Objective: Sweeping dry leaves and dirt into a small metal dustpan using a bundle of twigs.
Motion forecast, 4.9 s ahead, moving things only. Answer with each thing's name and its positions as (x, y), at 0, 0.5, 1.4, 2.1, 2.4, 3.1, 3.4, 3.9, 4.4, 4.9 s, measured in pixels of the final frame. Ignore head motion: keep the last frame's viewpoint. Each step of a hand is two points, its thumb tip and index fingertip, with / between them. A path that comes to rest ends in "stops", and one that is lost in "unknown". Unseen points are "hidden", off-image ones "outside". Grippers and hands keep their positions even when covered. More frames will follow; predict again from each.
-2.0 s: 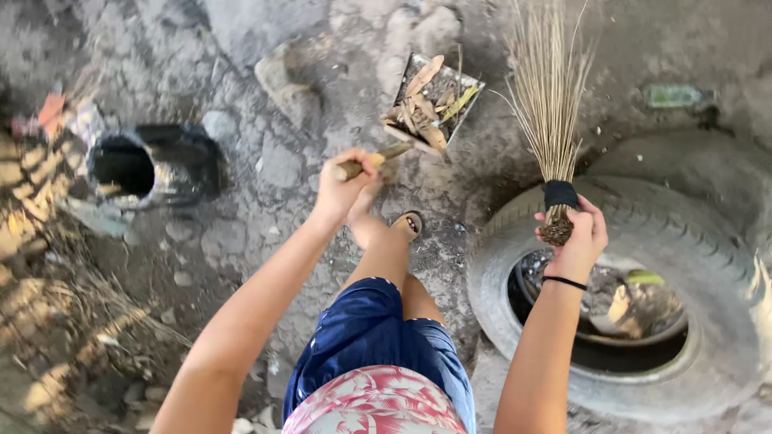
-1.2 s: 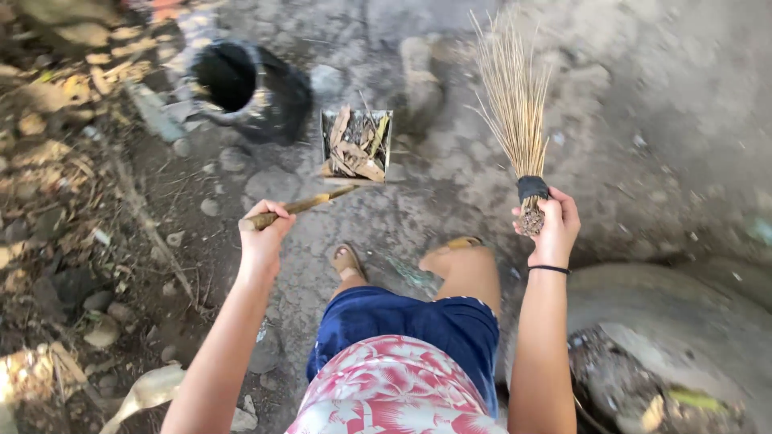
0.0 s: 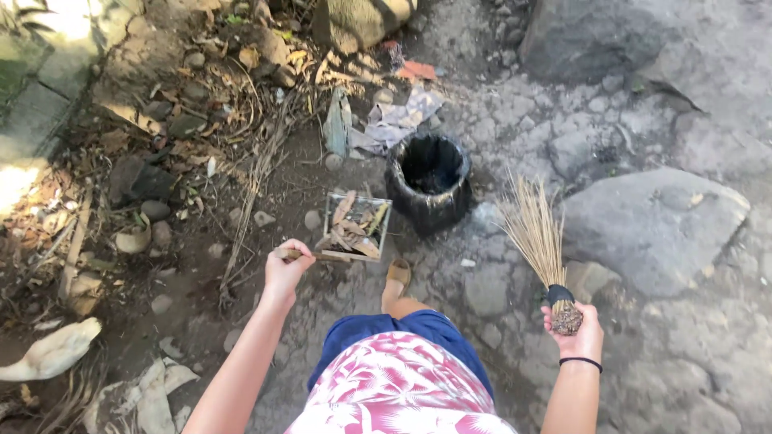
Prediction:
metal dustpan with wooden handle: (355, 227) (411, 141) (432, 124) (444, 126) (443, 135) (378, 92) (283, 163) (214, 321) outside outside
twig broom with black binding: (543, 253) (524, 208) (529, 168) (557, 161) (554, 148) (511, 95) (441, 67) (302, 118) (181, 222) (141, 388)
pile of dry leaves: (355, 225) (411, 139) (433, 120) (459, 128) hidden hidden hidden hidden hidden hidden
left hand: (313, 258)/(308, 257) (376, 151)/(373, 149) (420, 123)/(406, 101) (480, 89)/(484, 74) (480, 87)/(483, 63) (324, 121)/(308, 117) (258, 208)/(249, 215) (208, 369)/(204, 380) outside outside
right hand: (580, 299)/(560, 296) (554, 250)/(539, 248) (551, 201)/(533, 202) (577, 189)/(568, 192) (578, 175)/(569, 178) (544, 109)/(533, 119) (473, 79)/(466, 91) (339, 98)/(338, 114) (203, 177)/(217, 194) (125, 340)/(151, 345)

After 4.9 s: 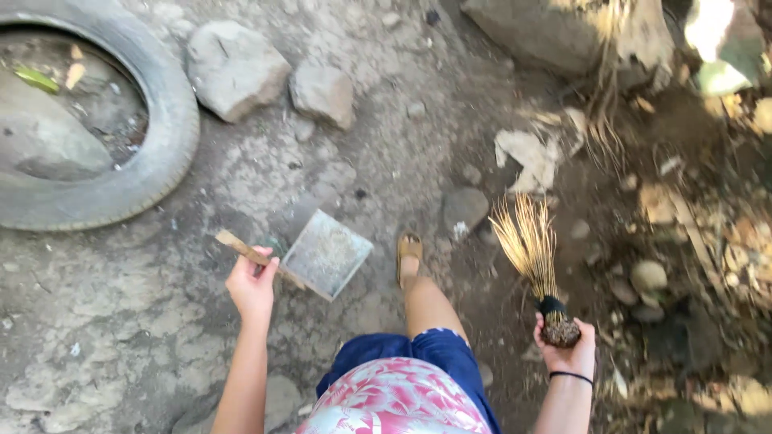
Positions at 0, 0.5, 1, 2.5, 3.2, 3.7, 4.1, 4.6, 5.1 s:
metal dustpan with wooden handle: (326, 254) (377, 90) (439, 10) outside outside outside outside outside outside
twig broom with black binding: (536, 265) (572, 160) (562, 118) (610, 13) (589, 17) (588, 14) (554, 7) outside outside
left hand: (276, 260)/(265, 252) (317, 113)/(309, 104) (396, 4)/outside outside outside outside outside outside outside
right hand: (578, 317)/(551, 308) (603, 182)/(584, 183) (597, 136)/(567, 137) (607, 22)/(607, 34) (599, 35)/(601, 45) (623, 29)/(615, 35) (574, 22)/(572, 31) outside outside

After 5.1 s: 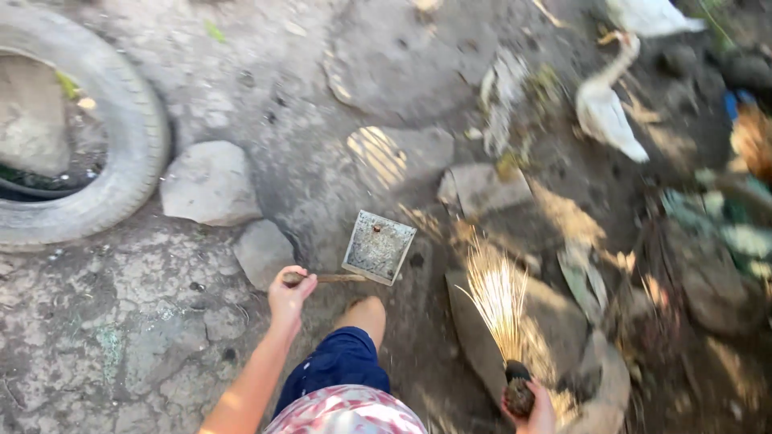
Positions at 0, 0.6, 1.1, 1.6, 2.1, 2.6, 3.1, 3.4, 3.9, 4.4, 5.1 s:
metal dustpan with wooden handle: (378, 248) (284, 143) (270, 70) outside outside outside outside outside outside outside outside
twig broom with black binding: (503, 319) (472, 171) (378, 24) outside outside outside outside outside outside outside outside
small green leaf: (215, 31) (215, 31) (215, 31) (215, 31) (215, 31) (215, 31) (215, 31) (215, 31) outside outside outside
left hand: (313, 278)/(304, 274) (266, 175)/(257, 177) (249, 100)/(242, 103) (226, 23)/(219, 24) outside outside outside outside outside outside outside
right hand: (532, 381)/(527, 376) (508, 209)/(491, 215) (435, 34)/(422, 51) outside outside outside outside outside outside outside outside

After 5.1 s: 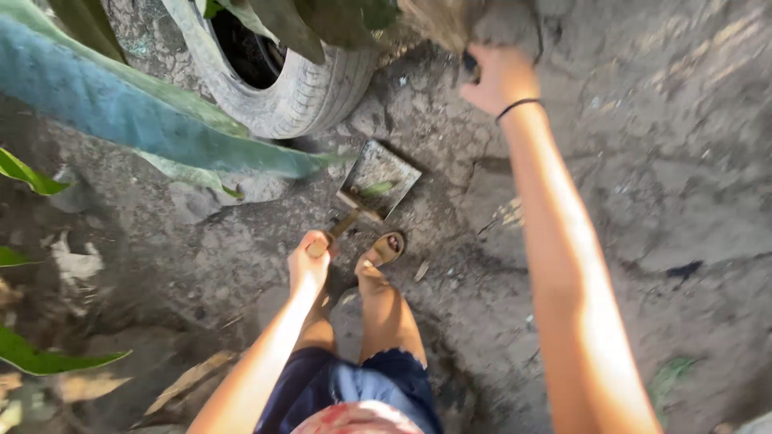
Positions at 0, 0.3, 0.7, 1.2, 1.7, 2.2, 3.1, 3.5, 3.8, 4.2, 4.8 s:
metal dustpan with wooden handle: (379, 181) (358, 187) (347, 190) (350, 191) (354, 195) (342, 199) (356, 189) (355, 188) (343, 211) (333, 220) (320, 304)
twig broom with black binding: (444, 24) (454, 56) (426, 37) (451, 19) (439, 60) (482, 37) (445, 136) (421, 244) (389, 236) (390, 250) (428, 415)
small green leaf: (376, 189) (358, 187) (355, 186) (352, 186) hidden hidden hidden (351, 195) (335, 219) (319, 229) (306, 310)
long yellow-green leaf: hidden hidden hidden hidden hidden hidden (405, 146) (398, 171) (348, 209) (326, 227) (318, 294)
left hand: (334, 246)/(324, 245) (324, 244)/(314, 243) (320, 243)/(310, 244) (318, 245)/(308, 245) (323, 243)/(314, 244) (318, 241)/(309, 243) (317, 222)/(312, 221) (306, 227)/(302, 226) (302, 240)/(300, 236) (307, 269)/(303, 264) (265, 277)/(260, 272)
right hand: (466, 87)/(470, 53) (478, 104)/(488, 86) (444, 91)/(446, 68) (473, 71)/(482, 34) (460, 124)/(468, 107) (516, 94)/(526, 76) (419, 221)/(441, 205) (434, 302)/(440, 290) (371, 282)/(389, 275) (368, 296)/(381, 288) outside

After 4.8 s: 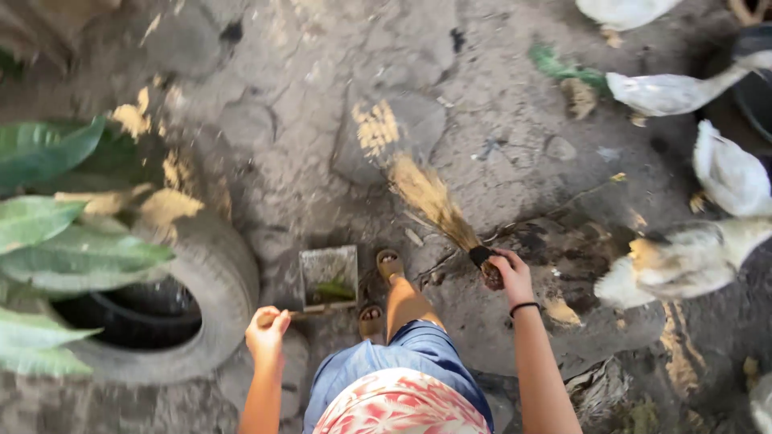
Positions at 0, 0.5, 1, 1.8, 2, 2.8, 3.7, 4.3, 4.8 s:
metal dustpan with wooden handle: (329, 278) (358, 249) (425, 130) outside outside outside outside outside outside
twig broom with black binding: (446, 217) (546, 227) (561, 146) outside outside outside outside outside outside
small green leaf: (330, 292) (353, 263) (419, 141) outside outside outside outside outside outside
long yellow-green leaf: (337, 289) (355, 263) (416, 156) (432, 25) outside outside outside outside outside
left hand: (286, 312)/(279, 313) (300, 267)/(294, 267) (350, 148)/(344, 145) outside outside outside outside outside outside
right hand: (494, 258)/(492, 251) (576, 295)/(558, 284) (594, 196)/(575, 192) outside outside outside outside outside outside

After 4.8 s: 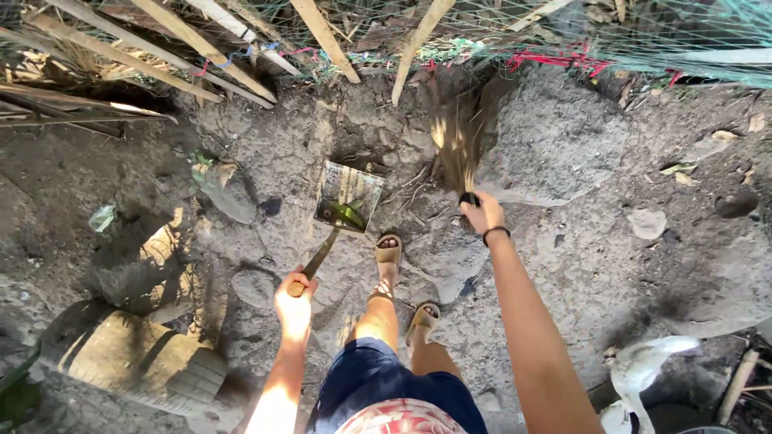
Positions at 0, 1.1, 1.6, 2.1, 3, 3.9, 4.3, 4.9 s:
twig broom with black binding: (458, 151) (459, 164) (449, 185) (469, 154) (455, 136) (443, 141) (439, 127) (436, 147)
left hand: (316, 283)/(309, 283) (330, 266)/(323, 265) stops
right hand: (462, 205)/(465, 196) (493, 204)/(495, 197) (487, 221)/(491, 209) (481, 198)/(491, 183) (465, 175)/(472, 162) (446, 182)/(455, 176) (451, 160)/(456, 154) (433, 186)/(441, 180)

